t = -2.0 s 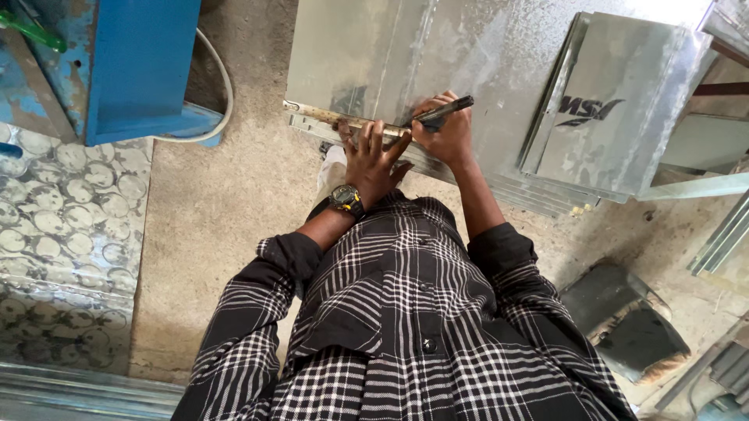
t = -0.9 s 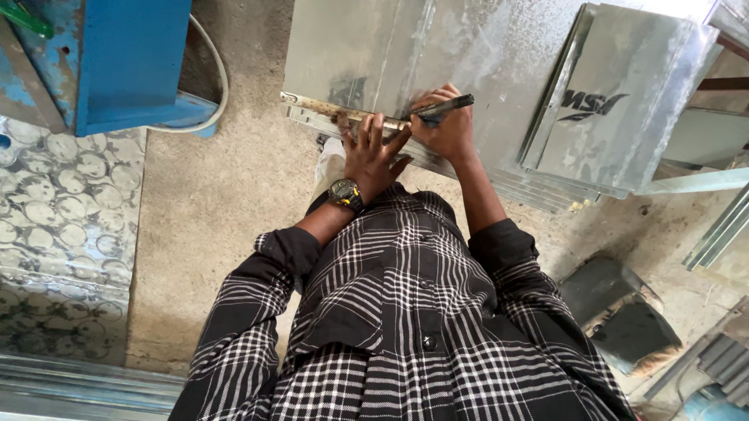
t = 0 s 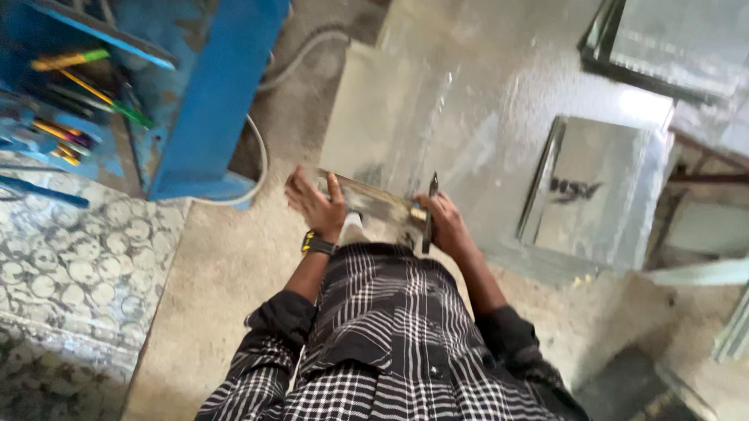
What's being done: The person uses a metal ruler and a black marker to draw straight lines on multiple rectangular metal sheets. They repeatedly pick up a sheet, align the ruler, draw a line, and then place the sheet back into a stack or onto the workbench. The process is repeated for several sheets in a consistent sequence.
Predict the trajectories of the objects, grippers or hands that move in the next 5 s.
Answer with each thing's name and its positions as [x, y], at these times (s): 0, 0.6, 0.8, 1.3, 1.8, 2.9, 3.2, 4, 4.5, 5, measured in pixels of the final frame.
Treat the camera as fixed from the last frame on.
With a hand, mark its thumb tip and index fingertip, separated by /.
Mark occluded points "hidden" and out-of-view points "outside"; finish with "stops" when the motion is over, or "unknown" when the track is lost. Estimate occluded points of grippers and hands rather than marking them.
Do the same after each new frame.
black marker: [429, 214] [486, 205] [500, 215] [514, 242] [566, 282] [573, 330] [563, 306] [456, 185] [462, 143] [460, 141]
small metal tape measure: [386, 199] [471, 199] [483, 206] [504, 228] [556, 260] [566, 308] [553, 285] [437, 173] [401, 107] [401, 110]
plain rectangular metal sheet: [377, 123] [364, 114] outside outside stops
metal sheet with JSW logo: [598, 193] [598, 193] [598, 193] [598, 193] [598, 193] [621, 245] [437, 163] [378, 150] stops
left hand: [332, 180]/[302, 171] [297, 125]/[301, 123] [263, 10]/outside outside [464, 155]/[463, 157] [523, 146]/[523, 144] [388, 59]/[384, 54] [426, 149]/[420, 151] [345, 73]/[331, 80] [344, 80]/[313, 68]
right hand: [412, 220]/[417, 198] [460, 196]/[477, 180] [473, 203]/[497, 196] [493, 225]/[518, 227] [545, 252]/[569, 267] [557, 298]/[579, 319] [542, 274]/[567, 290] [427, 182]/[449, 175] [460, 142]/[453, 133] [461, 145]/[453, 136]

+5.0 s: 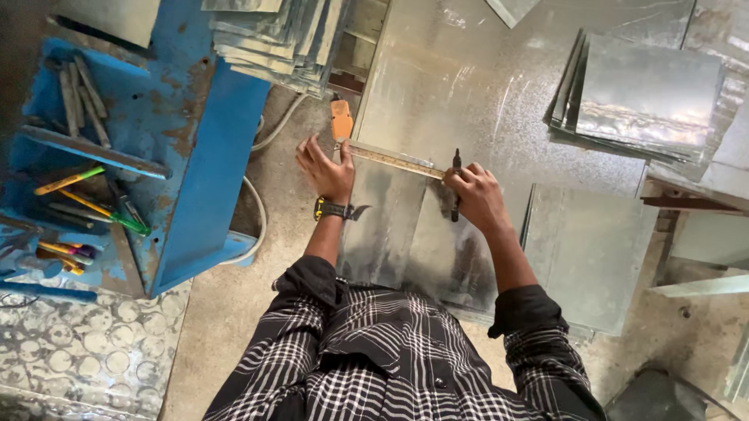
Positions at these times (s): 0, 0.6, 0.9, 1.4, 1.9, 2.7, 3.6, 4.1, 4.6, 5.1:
black marker: [455, 185] [453, 182] [438, 188] [447, 195] [452, 194] [447, 192] [450, 193] [450, 193] [451, 189] [467, 164]
small metal tape measure: [398, 163] [439, 187] [427, 191] [388, 163] [398, 169] [388, 163] [388, 165] [390, 164] [392, 166] [400, 173]
left hand: [345, 141]/[317, 134] [420, 186]/[419, 174] [421, 181]/[417, 184] [341, 138]/[331, 140] [363, 160]/[362, 149] [432, 202]/[429, 170] [442, 214]/[435, 174] [442, 225]/[435, 176] stops
right hand: [456, 188]/[448, 181] [455, 190]/[447, 176] [431, 196]/[426, 183] [447, 194]/[437, 188] [453, 195]/[440, 185] [446, 194]/[439, 187] [446, 202]/[440, 186] [450, 200]/[440, 182] [449, 195]/[442, 181] [462, 168]/[459, 154]

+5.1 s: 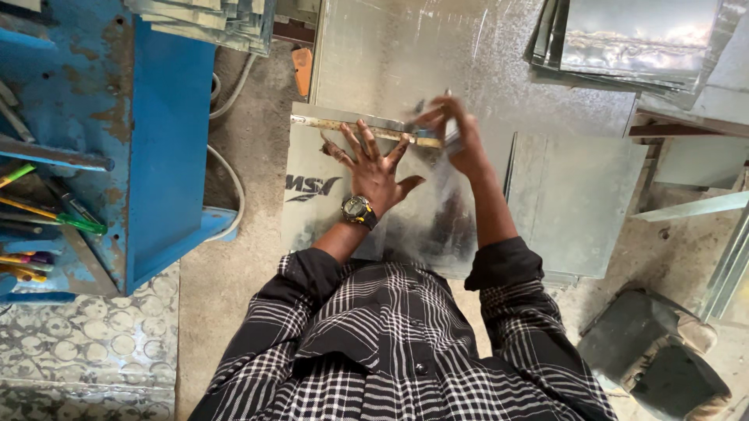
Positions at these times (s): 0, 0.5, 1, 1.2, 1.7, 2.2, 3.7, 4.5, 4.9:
black marker: [438, 118] [444, 111] [438, 111] [437, 112] [439, 111] [440, 112] [425, 193] [405, 215] [407, 215]
small metal tape measure: [369, 132] [363, 130] [360, 129] [359, 129] [358, 129] [360, 130] [358, 177] [343, 207] [345, 204]
right hand: [433, 123]/[428, 107] [417, 117]/[420, 111] [414, 128]/[414, 117] [413, 130]/[414, 118] [414, 126]/[415, 114] [414, 125]/[417, 113] [405, 196]/[408, 180] [389, 221]/[396, 211] [390, 220]/[397, 210]

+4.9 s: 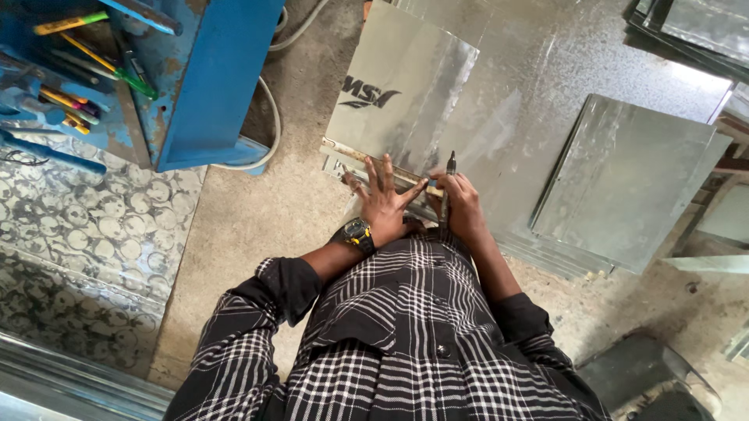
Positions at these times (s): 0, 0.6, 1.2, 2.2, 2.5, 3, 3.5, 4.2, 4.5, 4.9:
black marker: [447, 193] [452, 184] [478, 174] [466, 167] [466, 169] [465, 174] [470, 169] [467, 170] stops
left hand: [424, 227]/[426, 177] [413, 211]/[432, 174] [403, 199]/[435, 172] [400, 204]/[436, 172] [400, 201]/[437, 171] [398, 195]/[436, 166] [406, 194]/[438, 168] [401, 199]/[438, 170] stops
right hand: [428, 194]/[438, 185] [438, 191]/[442, 176] [453, 165]/[456, 153] [443, 170]/[447, 163] [442, 172]/[446, 165] [442, 168]/[446, 158] [446, 170]/[450, 161] stops

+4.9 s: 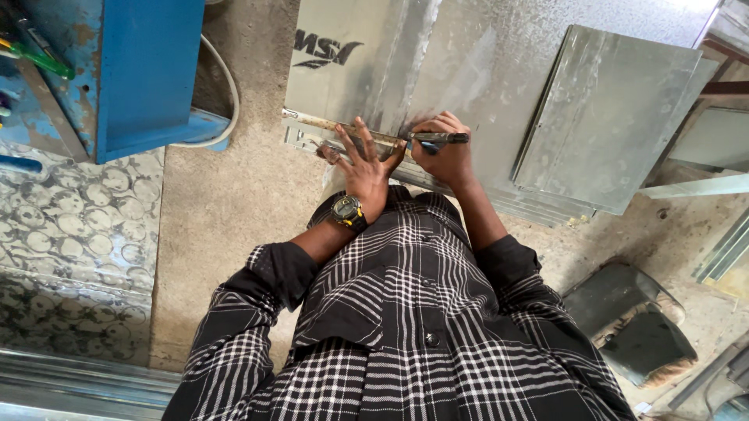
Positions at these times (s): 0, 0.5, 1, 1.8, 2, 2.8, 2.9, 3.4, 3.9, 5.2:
black marker: [438, 138] [450, 129] [431, 146] [434, 155] [442, 148] [528, 170] [527, 171] [533, 183] [538, 235] [548, 251]
small metal tape measure: [355, 131] [358, 134] [358, 132] [403, 149] [421, 144] [497, 157] [505, 161] [516, 163] [532, 213] [541, 229]
metal sheet with JSW logo: [359, 53] [359, 53] [359, 53] [359, 53] [353, 63] outside outside outside stops
plain rectangular metal sheet: [609, 118] [609, 118] [609, 118] [609, 118] [609, 118] [609, 118] [609, 118] [609, 118] [609, 118] [536, 123]
left hand: [376, 170]/[407, 134] [376, 170]/[407, 133] [379, 168]/[407, 132] [291, 112]/[266, 100] [295, 113]/[276, 114] outside outside outside [498, 104]/[486, 109] [495, 87]/[485, 72]
right hand: [416, 140]/[418, 131] [427, 127]/[432, 117] [409, 161]/[416, 138] [406, 160]/[422, 150] [415, 148]/[431, 139] [483, 150]/[516, 154] [490, 156]/[522, 161] [502, 159]/[529, 173] [521, 203]/[543, 224] [531, 219]/[552, 241]

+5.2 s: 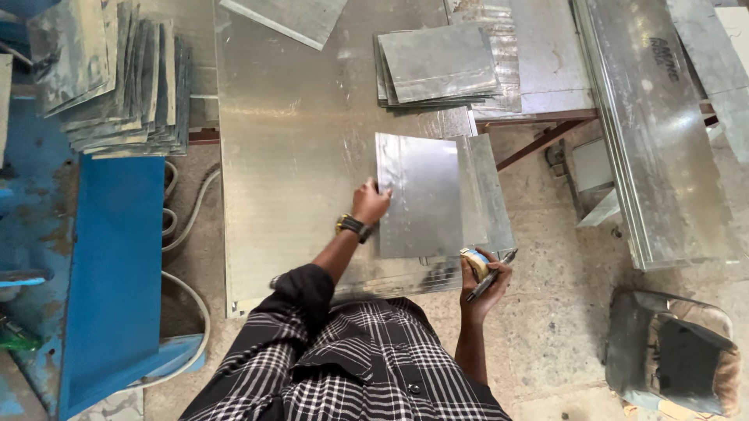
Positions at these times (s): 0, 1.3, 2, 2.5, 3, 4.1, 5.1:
black marker: [491, 276] [341, 225] [314, 176] [313, 185] [329, 183] [297, 190] [331, 184]
small metal tape measure: [474, 262] [332, 226] [267, 186] [262, 185] [282, 188] [256, 189] [273, 189]
plain rectangular metal sheet: [418, 195] [240, 235] [240, 235] [240, 235] [250, 231] [252, 238] [266, 236]
left hand: [392, 190]/[380, 185] [326, 220]/[328, 223] [228, 195]/[226, 201] [287, 195]/[280, 182] [312, 197]/[303, 184] [290, 196]/[277, 186] [337, 216]/[315, 182]
right hand: [462, 259]/[488, 266] [321, 233]/[328, 221] [316, 178]/[306, 176] [317, 187]/[305, 183] [333, 185]/[321, 180] [300, 196]/[288, 188] [335, 187]/[324, 181]

